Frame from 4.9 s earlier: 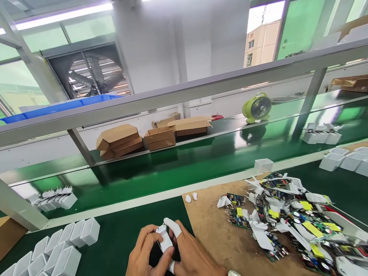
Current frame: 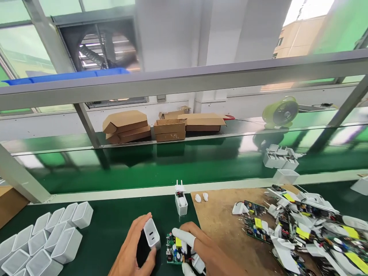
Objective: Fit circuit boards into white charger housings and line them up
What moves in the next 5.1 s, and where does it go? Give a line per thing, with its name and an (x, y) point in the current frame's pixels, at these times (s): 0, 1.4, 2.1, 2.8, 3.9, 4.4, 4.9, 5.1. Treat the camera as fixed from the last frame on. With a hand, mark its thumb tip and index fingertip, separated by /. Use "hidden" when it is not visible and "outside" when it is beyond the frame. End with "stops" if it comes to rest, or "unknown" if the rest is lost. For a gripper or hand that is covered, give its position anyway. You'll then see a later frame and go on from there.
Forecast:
white charger housing: (152, 234) (160, 248) (160, 248) (167, 246) (170, 248) (164, 242) (167, 239) (168, 237)
circuit board with white plug cap: (179, 250) (169, 246) (170, 249) (167, 251) hidden hidden hidden hidden
left hand: (149, 244)/(150, 216) (152, 249)/(164, 225) (153, 254)/(164, 228) (157, 261)/(163, 229) (162, 239)/(165, 218) (158, 234)/(162, 209) (147, 228)/(154, 208) (146, 229)/(153, 211)
right hand: (190, 266)/(172, 241) (193, 272)/(171, 242) outside/(170, 250) (182, 256)/(165, 243) (188, 264)/(174, 255) (185, 260)/(165, 246) unknown

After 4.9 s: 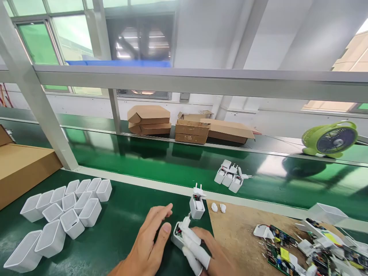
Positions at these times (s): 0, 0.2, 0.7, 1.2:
white charger housing: (181, 240) (182, 239) (183, 248) (180, 242)
left hand: (166, 223)/(174, 206) (165, 224)/(173, 208) (178, 255)/(185, 229) (175, 243)/(176, 229)

